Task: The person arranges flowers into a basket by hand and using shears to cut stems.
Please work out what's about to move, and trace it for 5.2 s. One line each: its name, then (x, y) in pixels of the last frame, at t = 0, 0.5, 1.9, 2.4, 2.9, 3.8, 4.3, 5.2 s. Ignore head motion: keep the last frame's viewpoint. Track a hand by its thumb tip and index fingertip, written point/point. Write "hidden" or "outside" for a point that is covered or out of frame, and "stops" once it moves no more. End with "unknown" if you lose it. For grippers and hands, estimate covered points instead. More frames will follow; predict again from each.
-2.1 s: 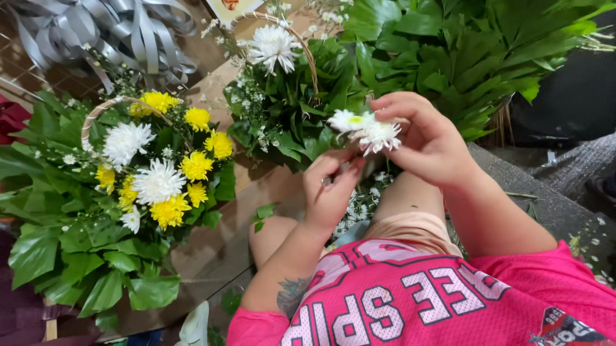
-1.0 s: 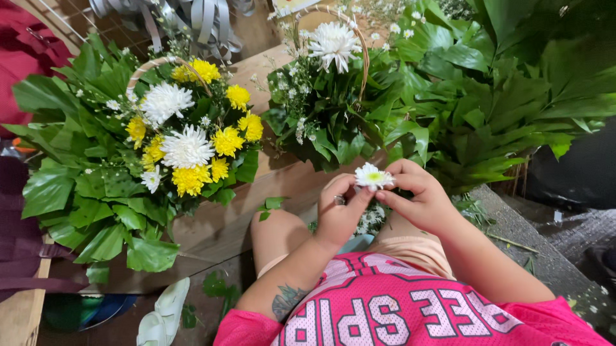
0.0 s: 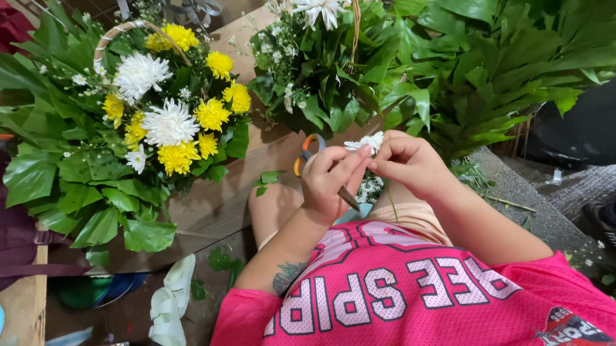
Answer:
white daisy with yellow-green center: (367, 144) (366, 140) (371, 138) (373, 139) (441, 80) (371, 53) (367, 137) (295, 117)
scissors with gray and orange handles: (324, 173) (327, 177) (327, 170) (324, 168) (329, 182) (330, 202) (331, 196) (330, 177)
left hand: (365, 157)/(367, 147) (355, 163)/(357, 155) (357, 154)/(356, 156) (359, 148)/(356, 148) (349, 176)/(345, 178) (345, 186)/(347, 189) (351, 183)/(348, 163) (323, 153)/(328, 158)
right hand: (369, 167)/(374, 169) (371, 162)/(377, 163) (376, 156)/(385, 160) (376, 158)/(384, 163) (429, 97)/(427, 96) (381, 61)/(386, 61) (348, 151)/(336, 138) (345, 189)/(346, 173)

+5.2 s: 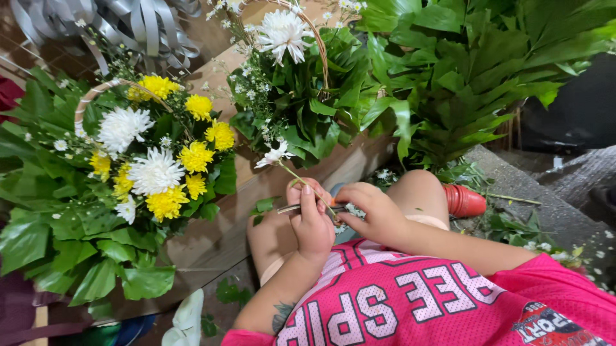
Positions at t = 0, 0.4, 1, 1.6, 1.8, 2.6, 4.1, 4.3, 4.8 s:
white daisy with yellow-green center: (275, 155) (180, 194) (178, 201) (182, 200) (183, 200) (181, 203) (275, 193) stops
scissors with gray and orange handles: (318, 207) (358, 162) (350, 111) (334, 96) (336, 97) (350, 106) (339, 126) (340, 118) (335, 119)
left hand: (308, 186)/(312, 190) (232, 206)/(237, 204) (227, 212)/(233, 210) (229, 212)/(235, 212) (229, 212)/(235, 211) (229, 214)/(235, 212) (300, 197)/(298, 199) stops
right hand: (335, 215)/(334, 200) (368, 186)/(367, 177) (355, 143)/(367, 135) (338, 127)/(356, 120) (340, 126)/(357, 122) (346, 134)/(367, 134) (329, 155)/(358, 159) (333, 143)/(367, 154) (329, 147)/(363, 158)

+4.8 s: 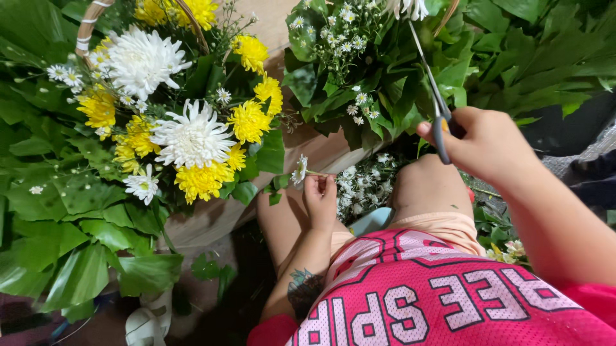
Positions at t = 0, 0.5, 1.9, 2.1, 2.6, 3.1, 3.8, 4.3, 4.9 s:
white daisy with yellow-green center: (300, 170) (297, 169) (336, 178) (344, 186) (348, 190) (351, 186) (349, 185) (351, 181) (362, 196)
scissors with gray and orange handles: (435, 96) (431, 101) (338, 215) (335, 203) (332, 207) (338, 203) (334, 203) (337, 197) (336, 194)
left hand: (331, 178)/(328, 178) (328, 177)/(324, 179) (340, 198)/(331, 201) (345, 202)/(340, 202) (347, 207)/(344, 204) (350, 203)/(342, 194) (348, 200)/(344, 199) (349, 198)/(345, 191) (357, 207)/(352, 192)
right hand: (420, 129)/(458, 148) (416, 122)/(432, 138) (446, 158)/(450, 157) (441, 148)/(449, 146) (445, 142)/(452, 139) (450, 143)/(454, 140) (449, 146)/(452, 145) (415, 208)/(408, 186) (375, 204)/(375, 202)

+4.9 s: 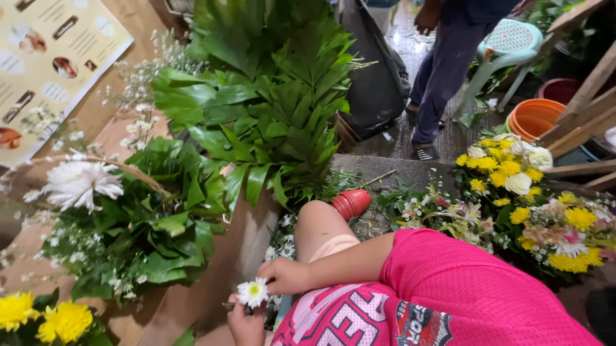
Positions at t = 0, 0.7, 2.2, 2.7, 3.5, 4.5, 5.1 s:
white daisy with yellow-green center: (253, 291) (243, 302) (167, 199) (199, 244) (221, 251) (153, 203) (143, 207)
scissors with gray and orange handles: (237, 306) (229, 308) (220, 313) (226, 309) (223, 316) stops
left hand: (263, 299)/(249, 291) (253, 298)/(244, 291) (234, 296)/(235, 298) (237, 295)/(234, 297) (232, 298)/(235, 301) stops
right hand: (261, 293)/(260, 292) (256, 305)/(260, 297) (175, 202)/(181, 205) (184, 259)/(162, 229) (234, 257)/(224, 260) (170, 204)/(126, 191) (169, 204)/(122, 195)

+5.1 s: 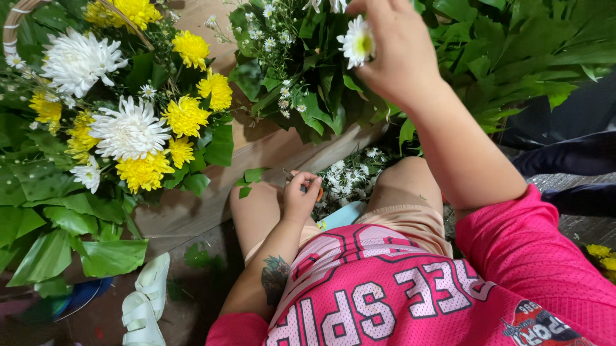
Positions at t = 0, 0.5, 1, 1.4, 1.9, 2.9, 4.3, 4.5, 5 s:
white daisy with yellow-green center: (358, 42) (356, 46) (360, 54) (370, 53) stops
scissors with gray and orange handles: (304, 185) (303, 183) (304, 187) (304, 185) (301, 180) (442, 46) (446, 48) (445, 47) (453, 60)
left hand: (319, 179)/(317, 181) (318, 178)/(316, 181) (317, 179)/(315, 180) (318, 179)/(317, 182) (312, 175)/(304, 161) (307, 176)/(305, 170) stops
right hand: (377, 59)/(355, 12) (375, 59)/(352, 13) (375, 66)/outside (435, 66)/(469, 17) (349, 189)/(345, 174) (423, 79)/(440, 49) (427, 71)/(441, 44) (427, 73)/(442, 43) (435, 85)/(452, 61)

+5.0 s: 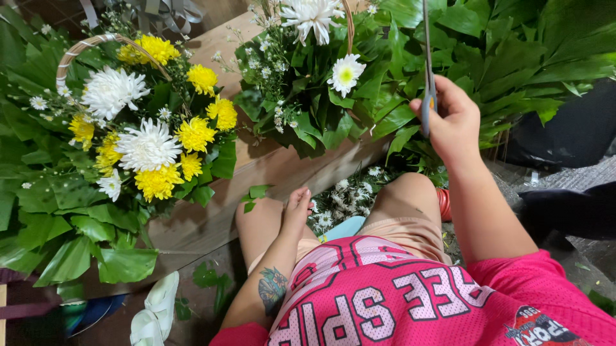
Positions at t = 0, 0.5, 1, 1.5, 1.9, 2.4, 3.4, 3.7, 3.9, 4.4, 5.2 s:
scissors with gray and orange handles: (428, 79) (418, 104) (337, 204) (362, 198) (409, 170) (338, 170) (335, 166) (338, 228) (356, 219) (371, 192) (369, 189)
left hand: (307, 190)/(306, 189) (309, 191)/(307, 190) (337, 216)/(327, 192) (313, 201)/(312, 195) (306, 195)/(306, 189) (312, 202)/(312, 198) (311, 198)/(311, 194) (310, 199)/(311, 195) (294, 178)/(296, 181) (285, 115)/(283, 118) (300, 113)/(292, 104)
right hand: (415, 101)/(428, 80) (406, 128)/(419, 105) (344, 219)/(338, 203) (357, 215)/(357, 191) (406, 194)/(409, 158) (363, 181)/(339, 185) (353, 175)/(334, 179) (363, 252)/(337, 228) (376, 241)/(356, 223) (381, 194)/(368, 201) (382, 193)/(363, 195)

